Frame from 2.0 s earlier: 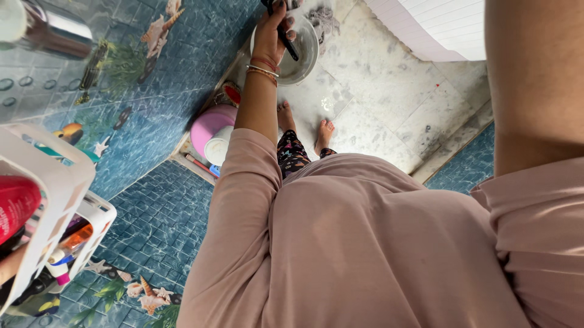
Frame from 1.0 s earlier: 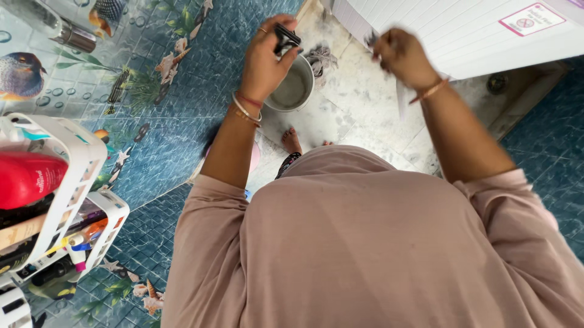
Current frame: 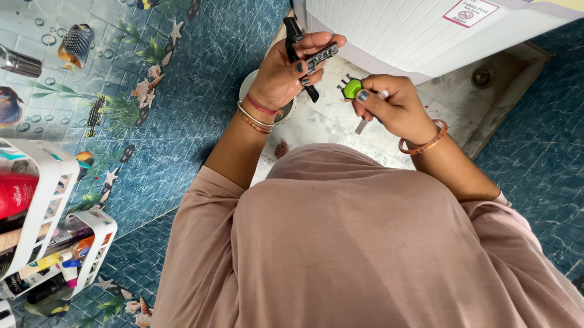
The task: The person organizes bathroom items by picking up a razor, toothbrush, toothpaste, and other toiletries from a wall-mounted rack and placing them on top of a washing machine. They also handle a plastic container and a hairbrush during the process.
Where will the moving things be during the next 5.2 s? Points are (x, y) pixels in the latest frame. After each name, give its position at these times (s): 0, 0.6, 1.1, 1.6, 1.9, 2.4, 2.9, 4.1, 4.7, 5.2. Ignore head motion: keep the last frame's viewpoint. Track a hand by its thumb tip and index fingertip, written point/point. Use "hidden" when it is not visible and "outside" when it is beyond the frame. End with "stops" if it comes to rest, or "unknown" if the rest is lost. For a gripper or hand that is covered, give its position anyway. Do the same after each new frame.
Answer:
black razor: (299, 62) (305, 56) (306, 56) (303, 60) (304, 63) (308, 64) (318, 69) (296, 89) (261, 81) (218, 77)
green and black razor handle: (358, 93) (378, 42) (377, 29) (419, 26) (430, 28) (435, 26) (446, 26) (436, 40) (409, 11) outside
green-edged razor cartridge: (320, 56) (329, 57) (331, 54) (328, 61) (330, 65) (337, 68) (354, 67) (343, 76) (303, 67) (246, 58)
white and orange toothbrush: (370, 113) (387, 58) (383, 68) (388, 73) (389, 76) (391, 73) (392, 73) (382, 83) (357, 85) outside
left hand: (302, 67)/(325, 38) (313, 61)/(329, 49) (311, 56)/(340, 35) (303, 66)/(335, 41) (307, 72)/(340, 43) (313, 76)/(344, 52) (358, 93)/(326, 24) (346, 96)/(288, 16) (310, 94)/(239, 16) (261, 75)/(185, 31)
right hand: (359, 96)/(353, 101) (353, 55)/(357, 48) (354, 44)/(361, 44) (383, 30)/(392, 26) (392, 27)/(397, 27) (398, 23)/(406, 26) (409, 29)/(413, 30) (396, 58)/(401, 55) (385, 27)/(360, 5) unknown

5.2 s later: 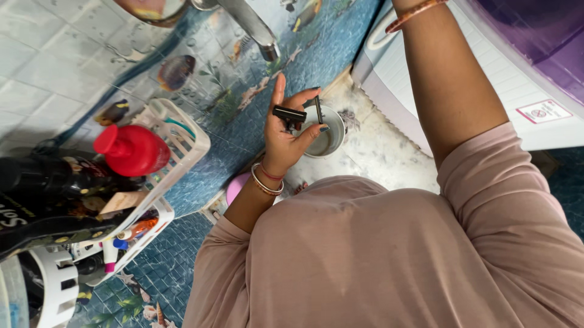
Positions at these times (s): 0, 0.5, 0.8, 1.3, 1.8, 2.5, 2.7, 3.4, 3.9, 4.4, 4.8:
black razor: (289, 117) (296, 107) (295, 102) (293, 102) (294, 103) (305, 104) (305, 106) (308, 111) stops
green and black razor handle: (429, 82) (399, 47) (387, 33) hidden hidden (373, 127) (369, 132) (357, 136) stops
green-edged razor cartridge: (318, 110) (324, 102) (322, 97) (318, 97) (319, 95) (329, 103) (331, 105) (335, 112) (339, 116) stops
white and orange toothbrush: (397, 82) (390, 27) (378, 74) hidden hidden (366, 153) (359, 158) (344, 164) (348, 163) (351, 162) (353, 166)
left hand: (325, 127)/(280, 74) (330, 119)/(289, 66) (328, 113)/(288, 63) (325, 113)/(283, 66) (320, 112)/(290, 60) (320, 122)/(321, 57) (321, 125)/(322, 59) (325, 131)/(324, 61) (326, 137)/(327, 65) (327, 142)/(330, 68) (327, 144)/(333, 70)

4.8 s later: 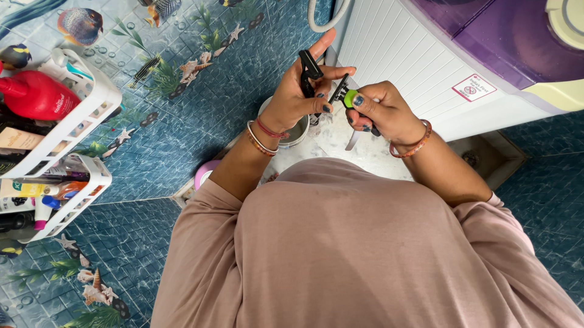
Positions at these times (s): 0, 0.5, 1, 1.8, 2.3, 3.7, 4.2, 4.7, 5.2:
black razor: (308, 80) (310, 78) (309, 78) (310, 79) (310, 78) (295, 69) (283, 85) (260, 104) (297, 99)
green and black razor handle: (359, 108) (360, 107) (359, 105) (360, 104) (361, 103) (352, 81) (336, 86) (306, 88) (316, 86)
green-edged razor cartridge: (339, 88) (342, 86) (342, 82) (342, 83) (342, 83) (331, 65) (340, 44) (307, 52) (313, 62)
white and orange toothbrush: (355, 136) (353, 135) (351, 137) (352, 132) (352, 132) (362, 106) (324, 109) (322, 79) (335, 82)
left hand: (331, 113)/(332, 37) (333, 110)/(331, 34) (331, 102)/(323, 27) (332, 103)/(325, 29) (331, 103)/(326, 28) (329, 82)/(301, 18) (307, 93)/(306, 83) (279, 89)/(267, 84) (306, 78)/(306, 72)
right hand: (357, 98)/(355, 120) (362, 96)/(355, 118) (365, 99)/(351, 115) (360, 91)/(357, 116) (359, 90)/(357, 116) (348, 93)/(344, 85) (347, 70)/(326, 68) (316, 76)/(299, 73) (321, 83)/(306, 79)

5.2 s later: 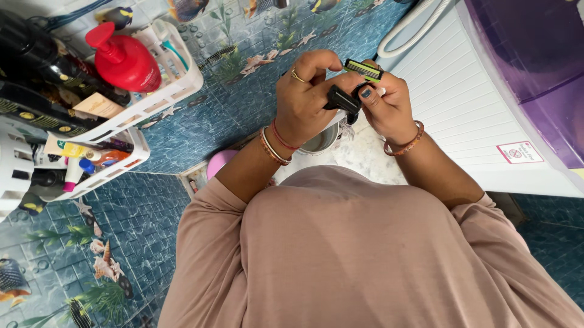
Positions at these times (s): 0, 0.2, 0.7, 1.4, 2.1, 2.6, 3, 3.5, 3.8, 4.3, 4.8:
black razor: (341, 102) (347, 103) (357, 104) (327, 71) (332, 73) (334, 71) (335, 65) (314, 45) (318, 48) (309, 45) (311, 66)
green and black razor handle: (360, 93) (364, 94) (374, 96) (382, 101) (390, 103) (394, 102) (400, 103) (405, 103) (405, 103) (400, 105) (394, 108)
green-edged razor cartridge: (363, 69) (368, 71) (377, 76) (388, 70) (402, 69) (412, 68) (421, 65) (429, 65) (428, 66) (421, 69) (413, 74)
white and orange toothbrush: (379, 93) (384, 95) (395, 98) (367, 115) (369, 119) (371, 121) (374, 123) (377, 126) (377, 126) (373, 129) (368, 133)
left hand: (353, 83)/(357, 77) (361, 86)/(364, 78) (374, 93)/(370, 85) (354, 74)/(358, 70) (364, 79)/(369, 72) (360, 72)/(371, 74) (360, 78)/(365, 61) (341, 51)/(338, 27) (344, 60)/(339, 24) (330, 55)/(324, 27) (333, 75)/(341, 44)
right hand: (366, 91)/(350, 85) (370, 92)/(355, 89) (378, 95)/(365, 93) (391, 93)/(372, 84) (402, 93)/(385, 85) (410, 93)/(391, 84) (417, 93)/(398, 84) (423, 94)/(406, 87) (423, 95)/(406, 88) (416, 95)/(399, 89) (410, 98)/(391, 93)

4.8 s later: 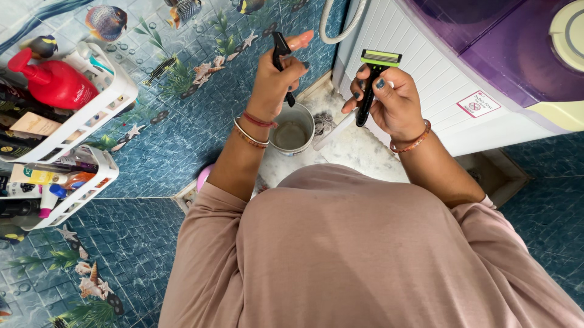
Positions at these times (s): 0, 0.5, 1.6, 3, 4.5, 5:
black razor: (281, 62) (289, 67) (298, 74) (234, 129) (210, 135) (210, 136)
green and black razor handle: (368, 95) (366, 97) (385, 76) (231, 37) (199, 49) (185, 22)
green-edged razor cartridge: (381, 58) (381, 57) (359, 75) (239, 4) (194, 11) hidden
white and orange toothbrush: (345, 123) (343, 126) (324, 75) (242, 114) (218, 122) (218, 122)
left hand: (304, 69)/(307, 37) (313, 77)/(318, 45) (323, 90)/(331, 60) (247, 134)/(247, 119) (223, 139)/(221, 126) (224, 139)/(221, 126)
right hand: (381, 83)/(363, 79) (382, 84)/(361, 79) (376, 87)/(377, 69) (226, 31)/(227, 20) (193, 28)/(184, 23) outside

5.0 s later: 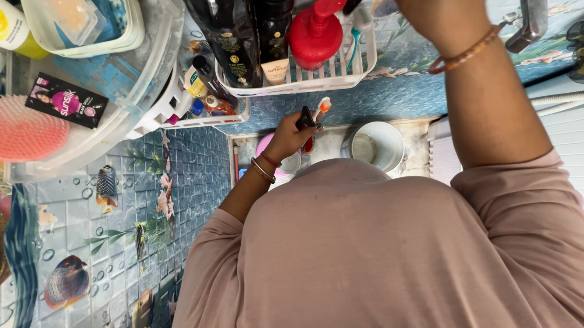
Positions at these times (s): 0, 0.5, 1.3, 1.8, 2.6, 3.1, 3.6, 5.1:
black razor: (306, 119) (306, 120) (309, 121) (310, 119) (330, 115) (320, 109) (324, 110) (334, 134)
green and black razor handle: (352, 5) (349, 10) (343, 17) (350, 14) stops
white and orange toothbrush: (320, 111) (321, 112) (324, 113) (325, 111) (384, 102) (389, 40) (393, 38) (348, 117)
teal toothbrush with head cap: (354, 44) (354, 44) (354, 44) (354, 44) (354, 44) (354, 44) (354, 44) outside
left hand: (315, 129)/(320, 116) (315, 130)/(318, 117) (318, 130)/(322, 119) (319, 129)/(325, 115) (342, 130)/(351, 107) (331, 127)/(334, 98) (336, 123)/(339, 97) (336, 136)/(345, 120)

